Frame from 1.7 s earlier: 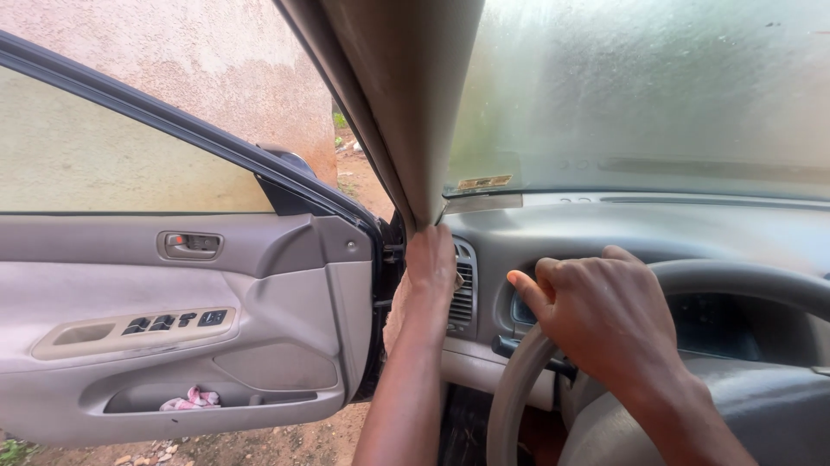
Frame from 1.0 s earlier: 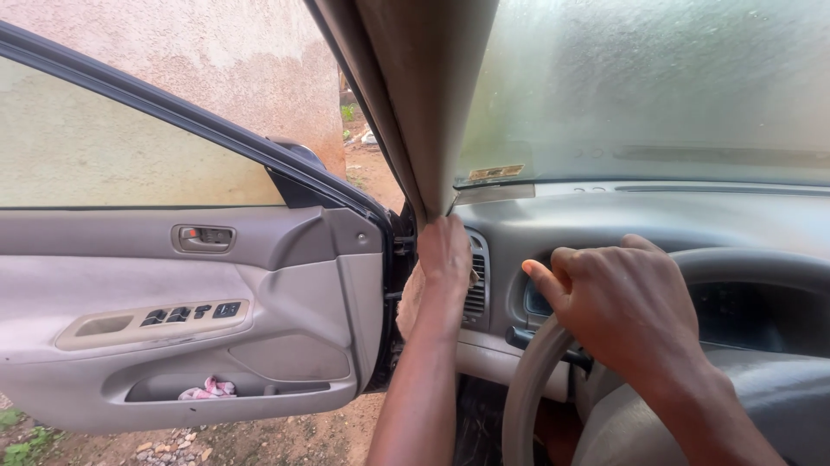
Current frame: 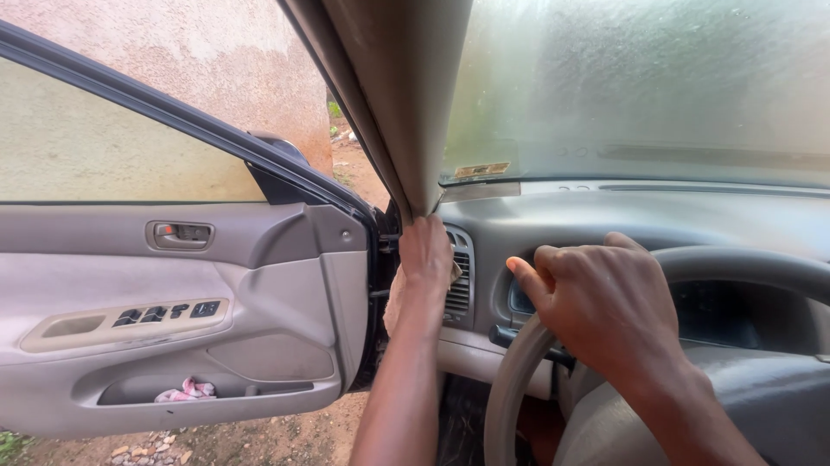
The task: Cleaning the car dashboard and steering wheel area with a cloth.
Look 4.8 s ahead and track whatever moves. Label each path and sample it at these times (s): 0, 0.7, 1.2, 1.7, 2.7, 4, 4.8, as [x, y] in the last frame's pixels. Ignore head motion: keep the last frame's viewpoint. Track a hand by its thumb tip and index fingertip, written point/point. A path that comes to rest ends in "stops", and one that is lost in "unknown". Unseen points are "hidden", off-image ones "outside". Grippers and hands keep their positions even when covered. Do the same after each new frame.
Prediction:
tan cleaning cloth: [396, 298] [397, 289] [399, 292] [399, 299] [400, 299] [403, 305] [484, 315]
left hand: [436, 233]/[436, 235] [449, 232]/[453, 239] [450, 237]/[451, 234] [450, 241]/[449, 238] [455, 234]/[457, 234] [457, 243]/[457, 244] [479, 217]/[505, 221]
right hand: [509, 267]/[547, 294] [510, 269]/[548, 299] [512, 265]/[548, 294] [510, 271]/[547, 301] [512, 264]/[548, 291] [510, 264]/[551, 297] [531, 232]/[530, 249]

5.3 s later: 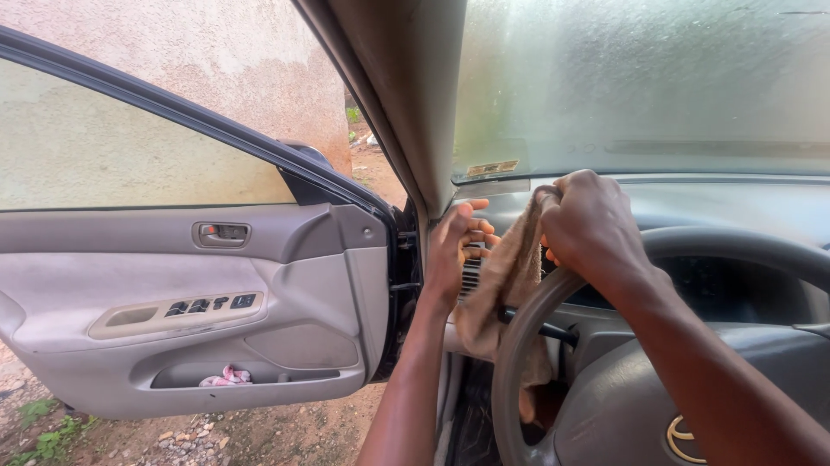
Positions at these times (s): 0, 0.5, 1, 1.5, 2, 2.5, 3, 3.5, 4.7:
tan cleaning cloth: [503, 278] [516, 292] [515, 295] [491, 267] [497, 288] [482, 274] [519, 253] [515, 273] [515, 264]
left hand: [461, 207]/[485, 206] [525, 278]/[512, 250] [516, 260]/[513, 261] [476, 212]/[489, 206] [457, 197]/[477, 215] [434, 224]/[461, 229] [448, 221]/[480, 216] [511, 257]/[517, 227] [471, 197]/[475, 202]
right hand: [543, 187]/[546, 219] [542, 192]/[547, 220] [548, 193]/[544, 209] [535, 231]/[542, 225] [489, 266]/[542, 281] [518, 197]/[510, 221] [543, 155]/[519, 172] [528, 160]/[507, 189] [563, 202]/[575, 168]

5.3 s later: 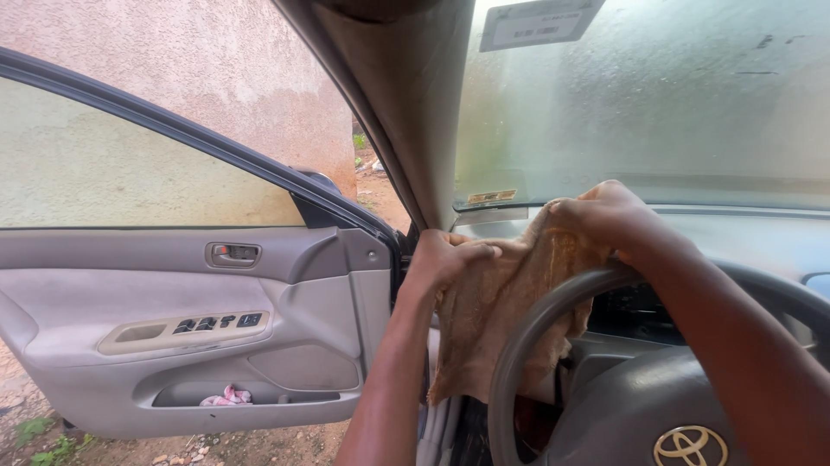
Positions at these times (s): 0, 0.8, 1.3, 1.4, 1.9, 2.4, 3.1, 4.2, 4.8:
tan cleaning cloth: [503, 295] [519, 268] [519, 272] [510, 284] [518, 287] [527, 279] [508, 255] [473, 284] [520, 259]
left hand: [494, 253]/[481, 261] [475, 223]/[479, 223] [478, 203]/[479, 224] [478, 200]/[485, 212] [504, 201]/[517, 212] [509, 245]/[490, 219] [484, 244]/[488, 238] [457, 233]/[458, 232] [483, 257]/[500, 228]
right hand: [554, 206]/[564, 227] [556, 182]/[556, 199] [534, 200]/[542, 217] [523, 211]/[530, 231] [521, 204]/[528, 234] [539, 205]/[533, 223] [552, 211]/[546, 205] [523, 230]/[524, 223] [531, 228]/[537, 222]

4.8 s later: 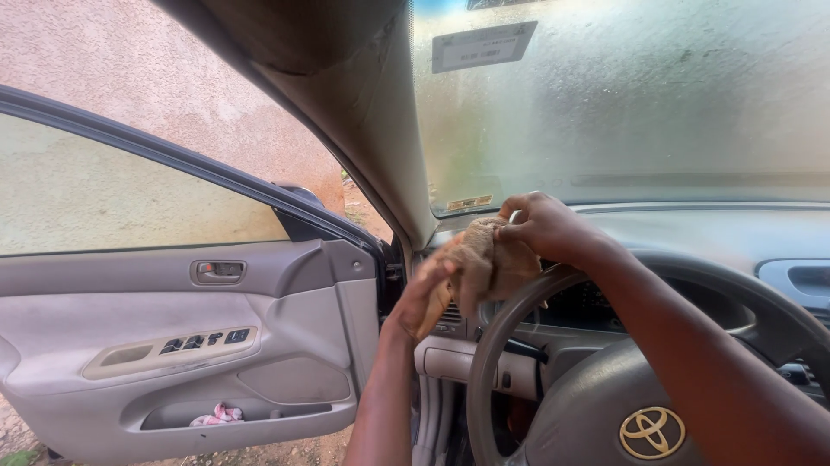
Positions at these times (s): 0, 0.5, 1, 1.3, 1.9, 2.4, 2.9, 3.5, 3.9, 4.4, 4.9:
tan cleaning cloth: [486, 263] [431, 281] [428, 272] [425, 259] [430, 266] [427, 270] [432, 270] [433, 271] [432, 271] [428, 269] [425, 261]
left hand: [447, 262]/[467, 234] [419, 264]/[417, 261] [451, 302]/[449, 267] [455, 274]/[444, 243] [453, 266]/[449, 251] [446, 283]/[451, 270] [458, 269]/[448, 247] [458, 287]/[454, 256] [454, 279]/[451, 260] [453, 284]/[450, 262] [446, 258]/[445, 236]
right hand: [496, 233]/[503, 226] [490, 239]/[501, 234] [480, 254]/[512, 278] [478, 264]/[517, 291] [476, 271]/[517, 296] [470, 268]/[511, 290] [475, 269]/[514, 293] [481, 281]/[537, 312] [477, 275]/[526, 306] stops

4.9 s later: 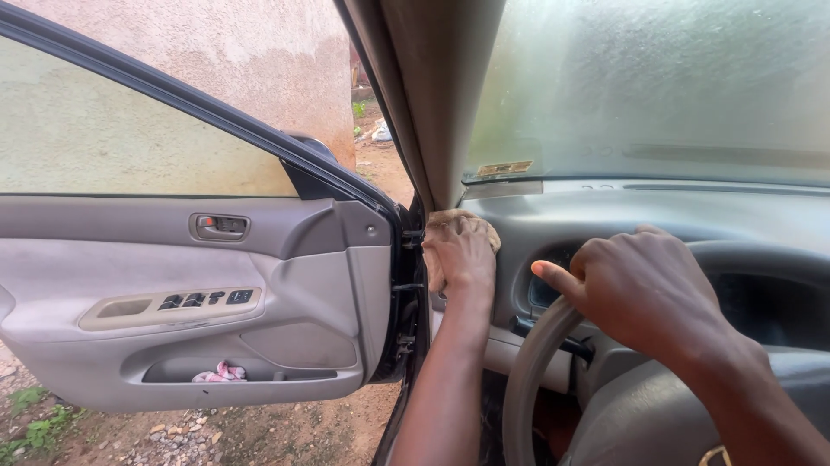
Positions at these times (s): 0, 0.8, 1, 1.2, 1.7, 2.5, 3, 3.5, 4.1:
tan cleaning cloth: [456, 243] [453, 248] [460, 240] [458, 236] [459, 250] [465, 261] [465, 262] [466, 267] [465, 270]
left hand: [481, 241]/[480, 217] [491, 251]/[480, 236] [476, 251]/[475, 225] [476, 253]/[468, 220] [491, 256]/[465, 222] [492, 251]/[454, 216] [485, 251]/[450, 219] [481, 250]/[450, 222] [474, 262]/[443, 226]

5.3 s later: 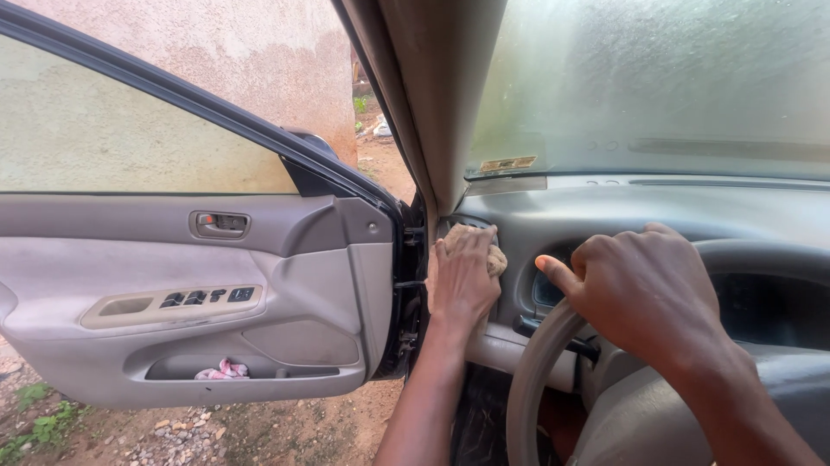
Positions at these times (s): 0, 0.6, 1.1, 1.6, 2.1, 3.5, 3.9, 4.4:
tan cleaning cloth: [472, 256] [467, 271] [471, 275] [467, 277] [463, 281] [452, 287] [451, 289] [447, 294]
left hand: [492, 273]/[494, 233] [465, 240]/[449, 225] [475, 234]/[475, 219] [482, 231]/[485, 226] [486, 228]/[479, 235] [496, 226]/[494, 233] [488, 221]/[489, 224] [486, 222]/[488, 231]

